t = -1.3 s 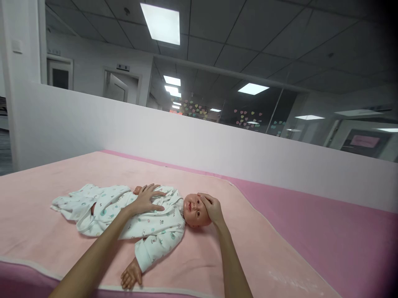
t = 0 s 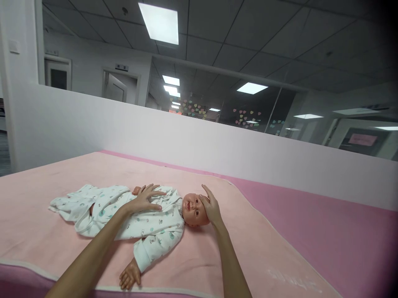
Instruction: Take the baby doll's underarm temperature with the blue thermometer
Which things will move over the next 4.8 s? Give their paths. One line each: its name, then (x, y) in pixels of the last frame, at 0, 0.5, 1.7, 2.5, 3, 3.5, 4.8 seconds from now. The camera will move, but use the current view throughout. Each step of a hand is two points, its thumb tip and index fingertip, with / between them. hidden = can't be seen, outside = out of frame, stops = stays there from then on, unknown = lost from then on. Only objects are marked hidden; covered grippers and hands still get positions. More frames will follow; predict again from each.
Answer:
blue-capped thermometer: hidden hidden hidden hidden (177, 196) (172, 194) (205, 238)
left hand: (162, 209)/(165, 197) (161, 213)/(163, 206) (159, 189)/(160, 194) (162, 194)/(164, 196) (166, 201)/(166, 202) (160, 193)/(163, 189) (172, 207)/(174, 204)
right hand: (201, 195)/(200, 187) (200, 196)/(197, 193) (167, 206)/(165, 206) (172, 203)/(170, 200) (196, 197)/(194, 195) (190, 197)/(186, 195) (219, 238)/(215, 240)

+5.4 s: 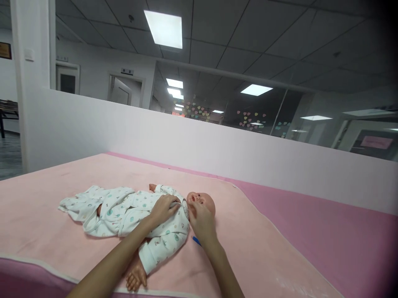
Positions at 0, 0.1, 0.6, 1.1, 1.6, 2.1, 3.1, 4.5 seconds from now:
left hand: (178, 204)/(180, 205) (177, 205)/(179, 206) (176, 204)/(181, 202) (177, 204)/(180, 200) (177, 203)/(181, 198) (176, 203)/(181, 199) (176, 202)/(180, 200) (168, 207)/(171, 203)
right hand: (191, 211)/(185, 207) (183, 207)/(175, 201) (181, 207)/(179, 198) (182, 206)/(180, 197) (183, 206)/(183, 197) (183, 206)/(181, 199) (183, 206)/(180, 206) (180, 208)/(174, 202)

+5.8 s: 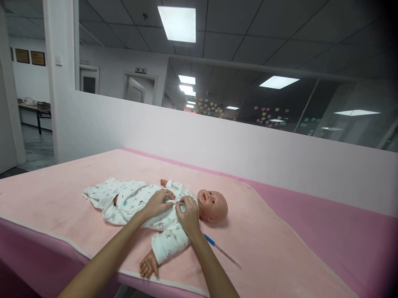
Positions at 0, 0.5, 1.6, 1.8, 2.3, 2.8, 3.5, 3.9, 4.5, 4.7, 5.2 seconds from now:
left hand: (173, 203)/(176, 203) (171, 199)/(175, 199) (162, 207)/(165, 197) (156, 206)/(161, 201) (158, 204)/(164, 199) (160, 204)/(163, 201) (159, 204)/(163, 203) (160, 202)/(163, 205) (159, 200)/(162, 204) (157, 199)/(162, 198) (155, 195)/(154, 200)
right hand: (181, 202)/(180, 205) (181, 201)/(179, 203) (173, 204)/(171, 202) (175, 203)/(174, 202) (176, 204)/(171, 200) (172, 202)/(172, 204) (173, 203)/(172, 204) (173, 202)/(173, 204) (172, 202)/(172, 205) (173, 202)/(173, 204) (185, 197)/(182, 195)

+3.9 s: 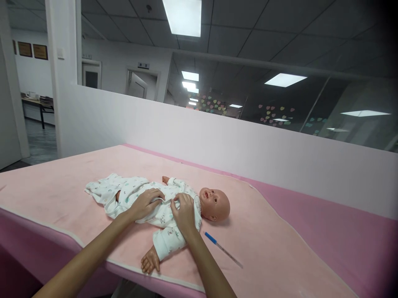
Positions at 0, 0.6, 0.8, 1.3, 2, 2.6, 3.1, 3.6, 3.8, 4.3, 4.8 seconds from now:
blue-capped thermometer: (223, 249) (223, 249) (223, 249) (223, 249) (241, 252) (237, 233) (226, 248) (223, 245) (222, 244) stops
left hand: (162, 199)/(165, 202) (161, 197)/(164, 201) (159, 196)/(164, 195) (157, 192)/(156, 197) (155, 189)/(155, 191) (155, 189)/(155, 193) (158, 190)/(158, 193) (194, 201)/(194, 202) (193, 201)/(193, 202) (191, 196)/(190, 200) (191, 194)/(192, 199)
right hand: (174, 200)/(175, 202) (174, 200)/(174, 202) (175, 200)/(175, 201) (187, 195)/(185, 193) (259, 245)/(254, 246) (243, 217)/(236, 220) (238, 263)/(237, 255) (232, 248)/(228, 247) (210, 212)/(204, 208) (192, 201)/(189, 192) (193, 202)/(190, 192)

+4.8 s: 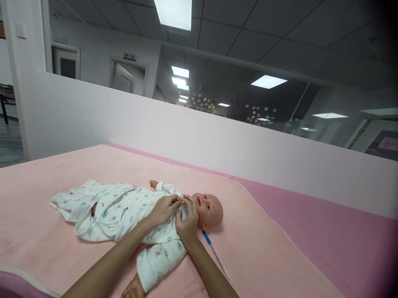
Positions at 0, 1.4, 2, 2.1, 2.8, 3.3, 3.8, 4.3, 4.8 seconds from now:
left hand: (181, 201)/(182, 206) (180, 204)/(181, 206) (176, 203)/(169, 210) (171, 205)/(167, 211) (165, 203)/(167, 206) (166, 204)/(167, 207) (161, 206)/(148, 209) (149, 206)/(148, 208) (150, 207)/(148, 210)
right hand: (183, 210)/(180, 199) (186, 207)/(181, 201) (188, 209)/(182, 204) (188, 209)/(182, 204) (180, 208)/(176, 200) (181, 213)/(172, 209) stops

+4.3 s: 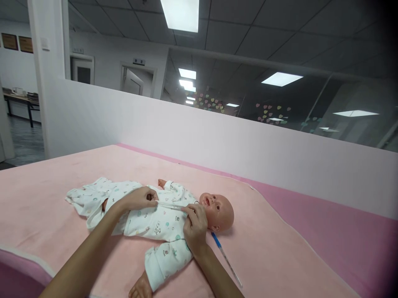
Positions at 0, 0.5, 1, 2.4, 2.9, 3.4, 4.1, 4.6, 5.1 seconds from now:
left hand: (157, 204)/(155, 207) (158, 206)/(155, 208) (156, 200)/(154, 203) (181, 186)/(184, 188) (180, 186)/(183, 186) (177, 187)/(181, 181) (181, 196)/(178, 187) (182, 205)/(180, 187) (182, 204)/(182, 184)

